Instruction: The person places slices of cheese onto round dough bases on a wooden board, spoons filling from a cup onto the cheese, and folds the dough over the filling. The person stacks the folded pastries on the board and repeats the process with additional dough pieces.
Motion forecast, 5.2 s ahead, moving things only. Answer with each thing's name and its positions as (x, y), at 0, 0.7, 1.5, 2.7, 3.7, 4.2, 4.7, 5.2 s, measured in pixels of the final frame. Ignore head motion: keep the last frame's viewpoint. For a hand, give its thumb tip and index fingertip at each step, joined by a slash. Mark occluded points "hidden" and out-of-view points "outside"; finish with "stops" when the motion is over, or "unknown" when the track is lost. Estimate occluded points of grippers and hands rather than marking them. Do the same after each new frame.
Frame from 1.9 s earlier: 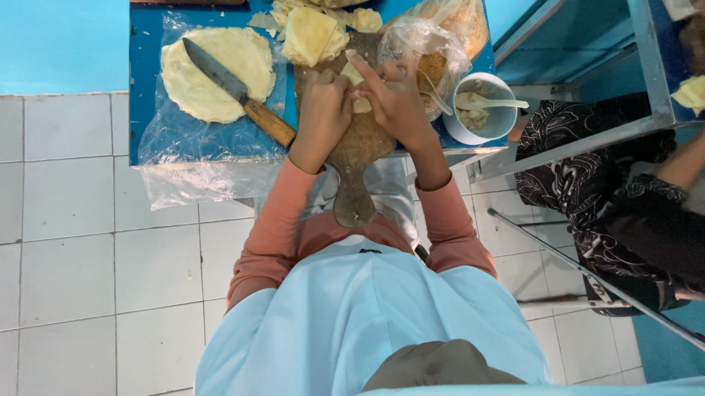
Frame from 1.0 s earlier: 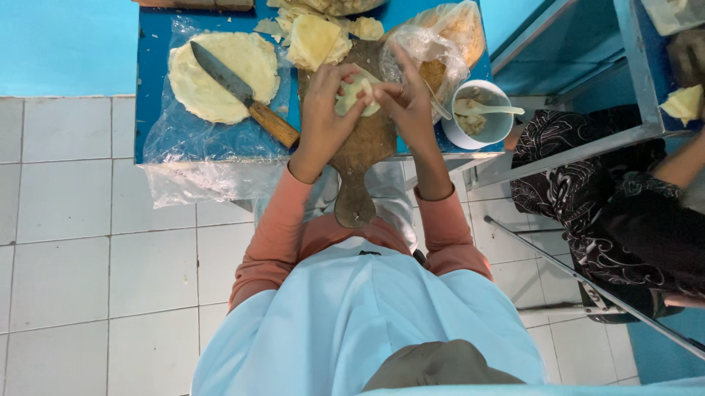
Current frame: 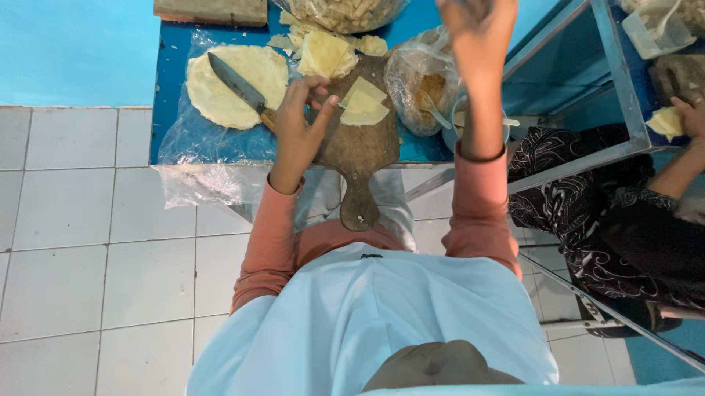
white plastic filling spoon: (438, 116) (445, 92) (442, 105) (435, 115) stops
left hand: (335, 97)/(326, 81) (347, 119)/(341, 110) (347, 117)/(342, 105) (353, 109)/(351, 107) (356, 118)/(357, 113) (357, 119)/(357, 116) (356, 125)/(356, 116) (352, 110)/(353, 108)
right hand: (448, 9)/outside (445, 94)/(451, 69) (474, 102)/(487, 75) (438, 121)/(448, 104) (371, 116)/(389, 77) (375, 131)/(379, 95) (369, 117)/(379, 74) (367, 111)/(362, 71)

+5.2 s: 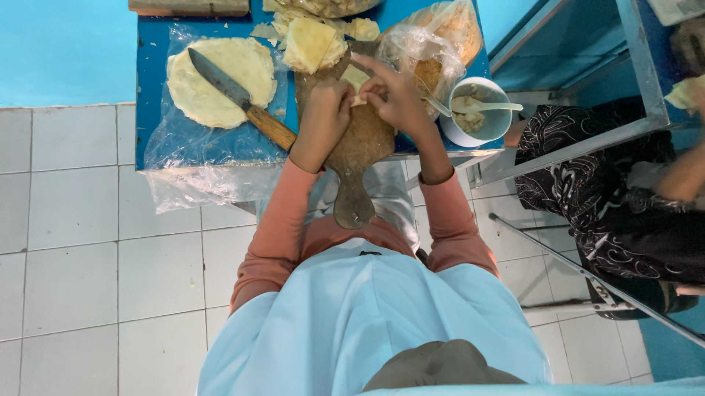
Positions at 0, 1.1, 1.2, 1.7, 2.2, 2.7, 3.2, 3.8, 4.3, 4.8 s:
small pastry wrapper roll: (356, 91) (355, 92) (354, 92) (350, 87) (343, 83) (363, 73) (377, 94) hidden hidden hidden
white plastic filling spoon: (435, 103) (435, 103) (435, 103) (435, 103) (435, 103) (435, 103) (435, 103) (435, 103) (439, 80) (435, 90)
left hand: (349, 98)/(350, 96) (346, 96)/(347, 95) (343, 94)/(344, 85) (340, 85)/(339, 77) (332, 81)/(331, 58) (365, 87)/(350, 51) (366, 107)/(315, 44) (353, 98)/(334, 70) (340, 93)/(332, 85) (339, 87)/(331, 75)
right hand: (365, 97)/(356, 55) (360, 91)/(347, 47) (360, 88)/(344, 47) (351, 90)/(344, 50) (356, 90)/(340, 52) (370, 75)/(387, 22) (381, 107)/(379, 40) (428, 43)/outside (445, 79)/(454, 43) (444, 88)/(458, 54)

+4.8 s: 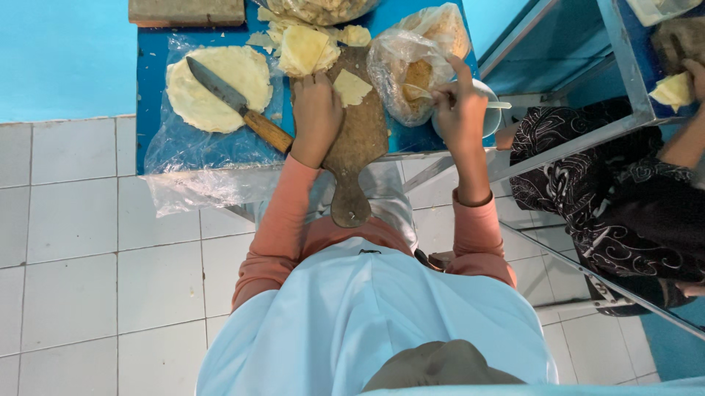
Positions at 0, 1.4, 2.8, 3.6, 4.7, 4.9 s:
white plastic filling spoon: (427, 93) (367, 92) (408, 79) stops
left hand: (335, 93)/(326, 82) (338, 86)/(331, 71) (349, 90)/(354, 86) (347, 91)/(351, 84) (342, 94)/(345, 89) (340, 85)/(344, 81)
right hand: (437, 91)/(448, 58) (395, 110)/(390, 98) (372, 89)/(374, 54) (362, 94)/(363, 51) (355, 92)/(349, 59) (357, 87)/(350, 51)

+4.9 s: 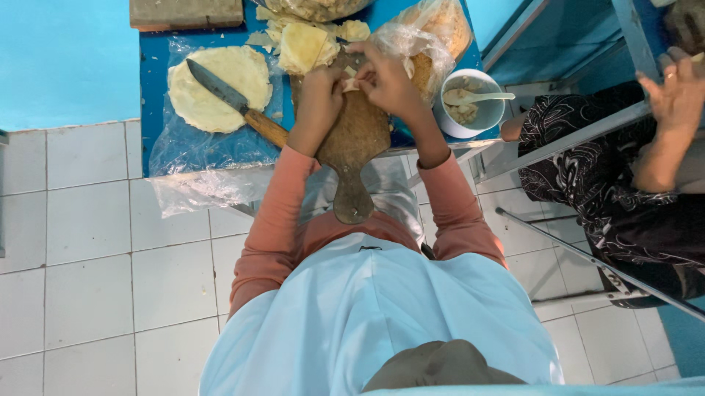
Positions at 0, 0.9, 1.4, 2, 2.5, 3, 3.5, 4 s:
small pastry wrapper roll: (350, 81) (350, 82) (349, 80) (352, 77) (348, 71) (346, 68) (355, 55) (361, 107)
left hand: (342, 82)/(346, 77) (341, 89)/(343, 85) (343, 84)/(342, 80) (345, 68)/(345, 69) (348, 64)/(340, 57) (334, 81)/(337, 67) (329, 79)/(329, 62) (355, 113)/(343, 71)
right hand: (359, 83)/(351, 46) (359, 92)/(352, 60) (356, 83)/(350, 42) (366, 75)/(347, 42) (355, 82)/(348, 45) (363, 86)/(350, 43) (364, 60)/(376, 8) (369, 112)/(394, 56)

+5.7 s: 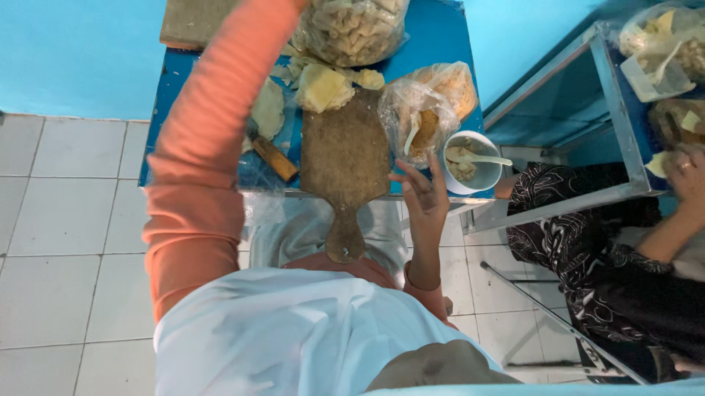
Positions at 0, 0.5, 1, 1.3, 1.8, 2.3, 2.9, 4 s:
small bunch of pastry wrappers: hidden (332, 89) (323, 84) (340, 141) (357, 172) (356, 174) (314, 165) (335, 165)
thin triangular pastry wrapper: hidden hidden hidden hidden hidden hidden (394, 123) (362, 124)
right hand: (405, 184)/(428, 153) (391, 191)/(408, 161) (370, 200)/(389, 169) (362, 193)/(384, 169) (375, 182)/(397, 155) (373, 179)/(400, 146) (392, 127)/(422, 98) (341, 189)/(360, 157)

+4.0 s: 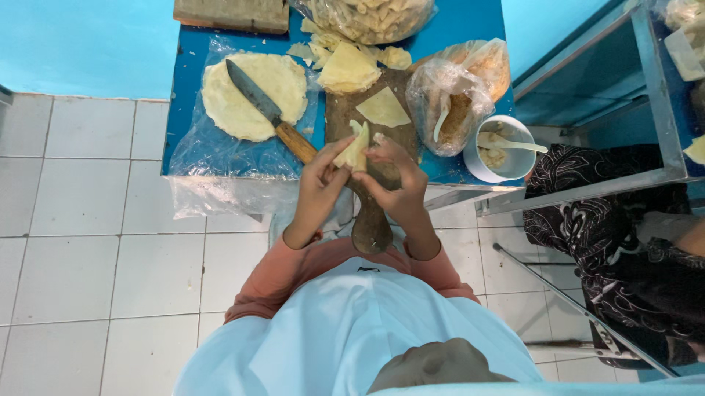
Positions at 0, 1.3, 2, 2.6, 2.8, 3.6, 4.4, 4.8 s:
small bunch of pastry wrappers: (354, 148) (341, 158) (360, 158) (357, 152) (358, 153) (352, 152) (344, 159) (351, 160)
thin triangular pastry wrapper: hidden hidden hidden hidden hidden (407, 150) (383, 132) (374, 134)
left hand: (350, 167)/(354, 136) (337, 162)/(339, 139) (361, 164)/(354, 137) (359, 165)/(347, 128) (363, 167)/(349, 128) (331, 153)/(315, 130) (332, 161)/(318, 139) (342, 164)/(328, 134)
right hand: (359, 174)/(380, 141) (378, 135)/(388, 101) (374, 169)/(395, 135) (366, 171)/(392, 135) (370, 167)/(394, 134) (425, 146)/(441, 124) (375, 140)/(386, 106) (355, 173)/(372, 141)

